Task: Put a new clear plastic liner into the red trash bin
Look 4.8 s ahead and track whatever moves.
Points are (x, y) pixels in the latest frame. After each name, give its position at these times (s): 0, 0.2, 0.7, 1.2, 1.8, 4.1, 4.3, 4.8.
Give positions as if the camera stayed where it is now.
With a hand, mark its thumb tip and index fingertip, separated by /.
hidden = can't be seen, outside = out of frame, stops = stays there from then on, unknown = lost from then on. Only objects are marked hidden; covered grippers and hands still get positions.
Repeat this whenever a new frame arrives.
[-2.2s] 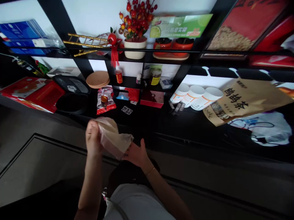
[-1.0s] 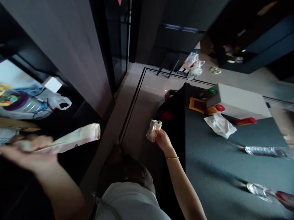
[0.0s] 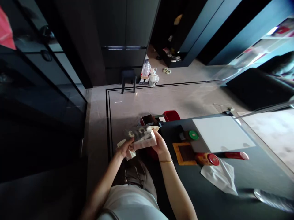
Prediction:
clear printed plastic liner: (142, 137) (149, 111) (154, 82) (168, 75) (196, 85) (184, 112) stops
pale yellow folded plastic bag strip: (127, 151) (130, 127) (133, 92) (145, 76) hidden (187, 98) stops
left hand: (134, 136)/(135, 142) (133, 112)/(130, 115) (140, 78)/(137, 81) (158, 67)/(155, 70) (193, 78)/(190, 78) (189, 114)/(187, 114) (188, 113)/(186, 113) (189, 110)/(189, 111)
right hand: (152, 130)/(149, 130) (164, 107)/(165, 109) (168, 82)/(169, 85) (183, 79)/(181, 83) (210, 90)/(203, 93) (183, 111)/(182, 113) (183, 112)/(182, 113) (181, 113)/(180, 114)

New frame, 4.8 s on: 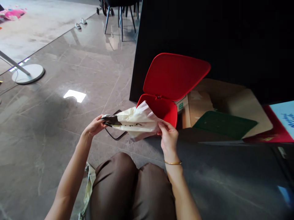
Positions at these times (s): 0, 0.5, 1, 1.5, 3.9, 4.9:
clear printed plastic liner: (133, 122) (129, 128) (122, 123) (117, 121) (90, 122) (83, 129)
black rectangular bin retaining ring: (116, 126) (116, 126) (116, 126) (116, 126) (119, 123) (108, 95)
left hand: (106, 119)/(105, 118) (95, 120)/(95, 121) (112, 115)/(107, 115) (109, 116)/(108, 118) (66, 124)/(69, 117) (66, 118)/(67, 125)
right hand: (161, 121)/(161, 121) (158, 123)/(164, 128) (130, 121)/(141, 125) (123, 121)/(125, 120) (109, 130)/(107, 124) (119, 90)/(119, 90)

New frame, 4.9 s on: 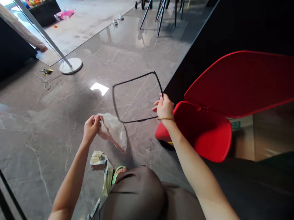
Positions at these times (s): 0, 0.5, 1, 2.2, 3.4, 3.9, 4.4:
clear printed plastic liner: (113, 130) (127, 122) (132, 128) (149, 120) (146, 141) (153, 129) (159, 124)
black rectangular bin retaining ring: (137, 97) (121, 115) (125, 117) (133, 126) (146, 138) (154, 131) (158, 126)
left hand: (100, 116)/(99, 123) (115, 100)/(122, 103) (122, 118)/(127, 116) (160, 103)/(157, 94) (123, 111)/(125, 111) (125, 125)/(129, 128) (147, 144)/(149, 133)
right hand: (158, 96)/(156, 95) (144, 126)/(146, 128) (147, 127)/(150, 129) (149, 132)/(155, 130) (178, 138)/(182, 150) (200, 135)/(190, 150) (190, 137)/(187, 148)

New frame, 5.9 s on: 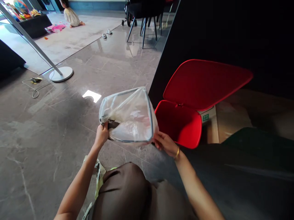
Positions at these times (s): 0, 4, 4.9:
clear printed plastic liner: (129, 117) (191, 122) (195, 123)
black rectangular bin retaining ring: (127, 116) (188, 121) (197, 123)
left hand: (107, 120)/(110, 126) (203, 118)/(192, 122) (165, 122)/(160, 126)
right hand: (153, 134)/(154, 138) (219, 136)/(215, 132) (223, 140)/(218, 138)

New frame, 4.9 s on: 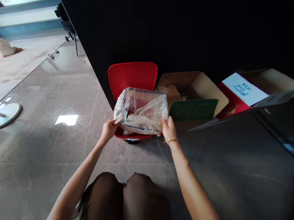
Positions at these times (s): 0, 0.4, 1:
left hand: (119, 122)/(118, 127) (120, 124)/(120, 114) (117, 111)/(117, 109)
right hand: (161, 117)/(161, 116) (161, 119)/(161, 116) (154, 119)/(154, 117)

